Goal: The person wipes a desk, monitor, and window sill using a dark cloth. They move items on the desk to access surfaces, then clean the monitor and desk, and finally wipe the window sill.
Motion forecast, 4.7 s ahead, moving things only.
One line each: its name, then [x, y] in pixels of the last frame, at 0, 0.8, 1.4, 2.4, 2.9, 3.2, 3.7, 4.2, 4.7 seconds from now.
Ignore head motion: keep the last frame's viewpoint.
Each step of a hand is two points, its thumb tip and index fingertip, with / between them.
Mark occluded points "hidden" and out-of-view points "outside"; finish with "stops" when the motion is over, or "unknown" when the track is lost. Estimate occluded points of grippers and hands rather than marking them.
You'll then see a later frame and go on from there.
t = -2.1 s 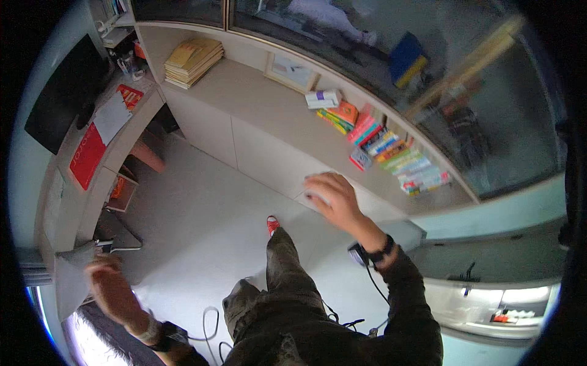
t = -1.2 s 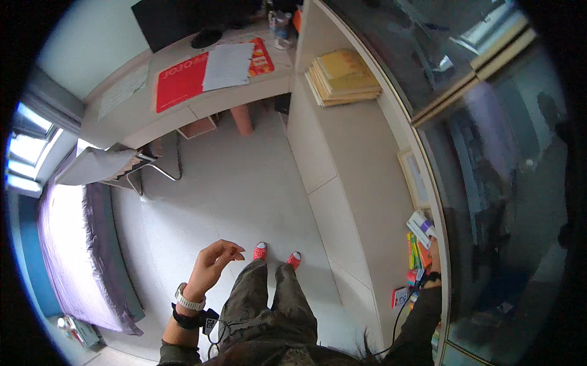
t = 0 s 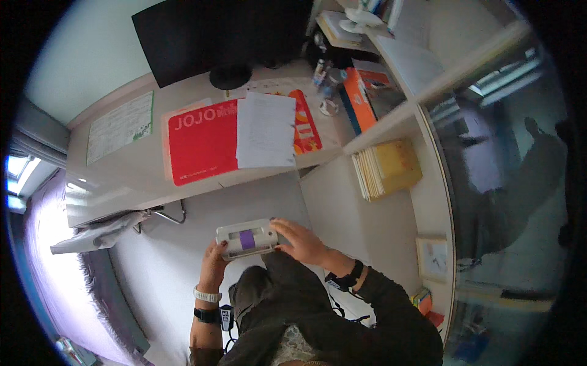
white and purple tablet stand: [247, 240] [192, 122] [188, 130] [147, 136] [143, 127] [144, 124] [145, 118] [138, 124] [129, 112]
tablet in colorful deer-print case: [383, 97] [383, 97] [390, 115] [306, 119] [166, 138] [158, 138] [165, 142] [164, 145] [146, 149]
left hand: [221, 243]/[228, 236] [175, 125]/[178, 124] [169, 131]/[173, 133] [140, 150]/[135, 142] [134, 132]/[136, 139] [132, 133]/[127, 136] [142, 116]/[130, 119] [140, 136]/[136, 117] [123, 148]/[122, 129]
right hand: [281, 245]/[274, 225] [330, 123]/[329, 122] [390, 131]/[380, 125] [341, 147]/[339, 140] [204, 136]/[204, 132] [191, 135]/[193, 133] [195, 145]/[200, 144] [195, 147]/[200, 145] [184, 137]/[182, 141]

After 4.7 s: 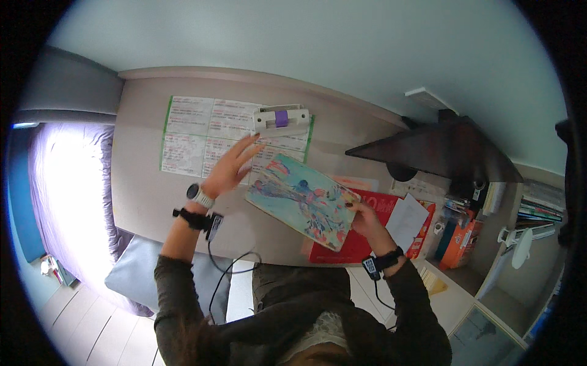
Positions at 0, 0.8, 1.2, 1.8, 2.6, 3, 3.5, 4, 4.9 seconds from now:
tablet in colorful deer-print case: [303, 200] [287, 130] [287, 123] [283, 123] [292, 139] [309, 196] [279, 134] [276, 133] [290, 141]
left hand: [255, 167]/[265, 143] [253, 140]/[252, 135] [255, 128]/[252, 116] [252, 121]/[251, 111] [244, 140]/[243, 127] [308, 251]/[317, 249] [294, 223]/[300, 216] [294, 222]/[300, 216] [281, 176]/[282, 166]
right hand: [349, 205]/[338, 196] [333, 120]/[317, 127] [332, 116]/[318, 121] [329, 128]/[308, 135] [346, 134]/[334, 139] [334, 178]/[328, 167] [290, 135]/[287, 117] [284, 136]/[279, 117] [322, 176]/[321, 155]

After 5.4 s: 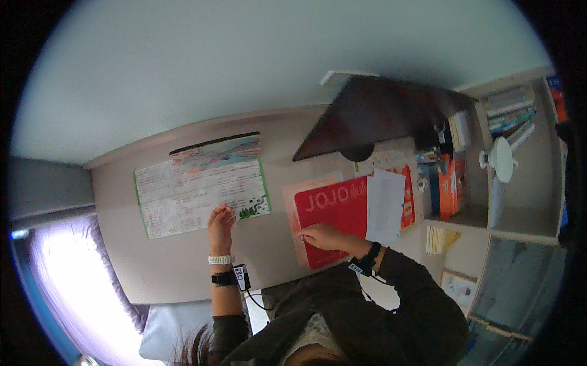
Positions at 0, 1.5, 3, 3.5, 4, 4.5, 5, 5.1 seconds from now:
left hand: [222, 211]/[224, 205] [52, 188]/[57, 181] outside outside outside outside outside outside

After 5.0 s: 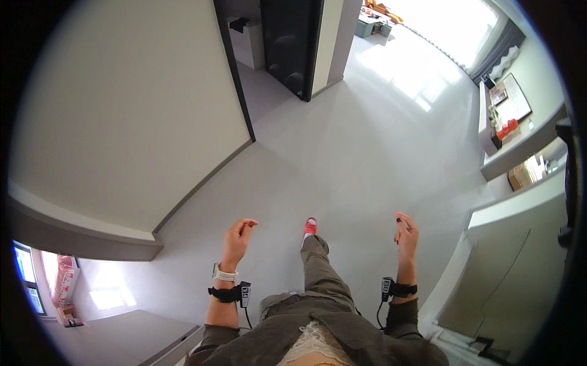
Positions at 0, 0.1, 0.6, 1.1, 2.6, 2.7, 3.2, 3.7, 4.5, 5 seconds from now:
dark navy cloth: [238, 25] [238, 25] [238, 25] [238, 25] [238, 32] [237, 31] [195, 41] [229, 43] [292, 151] [258, 324]
left hand: [248, 225]/[252, 225] [243, 197]/[247, 197] [255, 80]/[257, 81] [252, 36]/[254, 37] [198, 49]/[199, 50] [198, 49]/[199, 50] [203, 51]/[201, 53] [239, 71]/[241, 74] [280, 142]/[274, 150] [335, 292]/[419, 245]
right hand: [398, 221]/[394, 215] [390, 190]/[386, 186] [283, 84]/[277, 81] [279, 47]/[275, 47] [244, 42]/[247, 41] [243, 38]/[245, 37] [205, 55]/[203, 57] [228, 74]/[231, 80] [280, 187]/[286, 192] [237, 318]/[245, 322]

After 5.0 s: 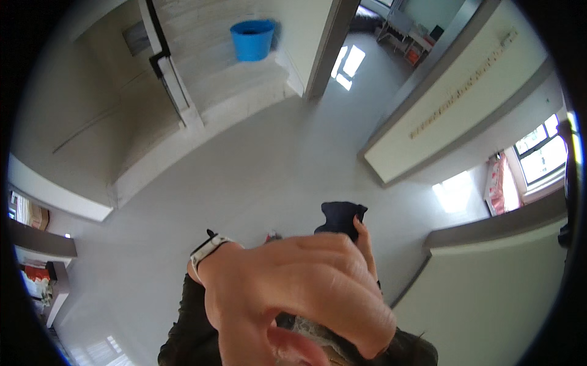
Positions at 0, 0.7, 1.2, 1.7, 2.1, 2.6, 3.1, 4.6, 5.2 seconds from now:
dark navy cloth: [341, 220] [364, 42] [391, 20] [405, 4] [422, 8] [423, 9] [433, 11] [449, 23] [452, 32]
left hand: outside outside outside [405, 5]/[408, 6] [406, 28]/[405, 29] [408, 24]/[407, 25] [422, 23]/[421, 25] [444, 27]/[445, 26] [445, 29]/[445, 29]
right hand: [354, 217]/[346, 212] [374, 89]/[369, 91] [392, 56]/[388, 58] [404, 31]/[398, 32] [411, 30]/[408, 30] [414, 27]/[411, 28] [425, 29]/[422, 31] [447, 26]/[449, 27] [452, 30]/[452, 29]

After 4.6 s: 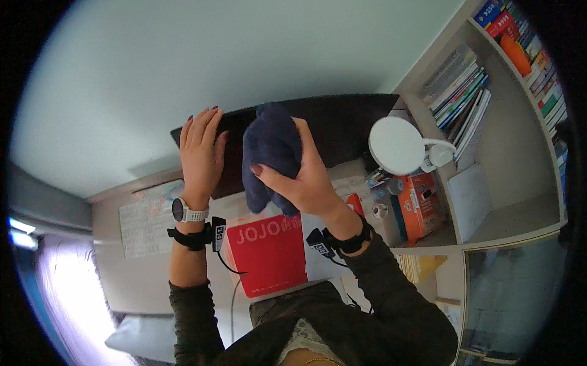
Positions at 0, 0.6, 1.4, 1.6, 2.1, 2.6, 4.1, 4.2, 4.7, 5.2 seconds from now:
dark navy cloth: [272, 156] [277, 76] [240, 126] [235, 132] [222, 151] [235, 151] [261, 144] [262, 144] [273, 144] [266, 146]
left hand: [222, 137]/[220, 114] [243, 150]/[242, 136] [255, 159]/[251, 139] [191, 173]/[189, 150] [216, 161]/[215, 140] [229, 165]/[233, 147] [247, 163]/[248, 141] [247, 164]/[249, 143] [253, 164]/[256, 148] [247, 165]/[253, 150]
right hand: [260, 172]/[269, 126] [294, 86]/[279, 68] [247, 114]/[235, 117] [248, 118]/[232, 122] [254, 134]/[236, 138] [270, 126]/[250, 134] [286, 131]/[266, 129] [287, 131]/[268, 129] [293, 133]/[285, 126] [283, 141]/[287, 139]

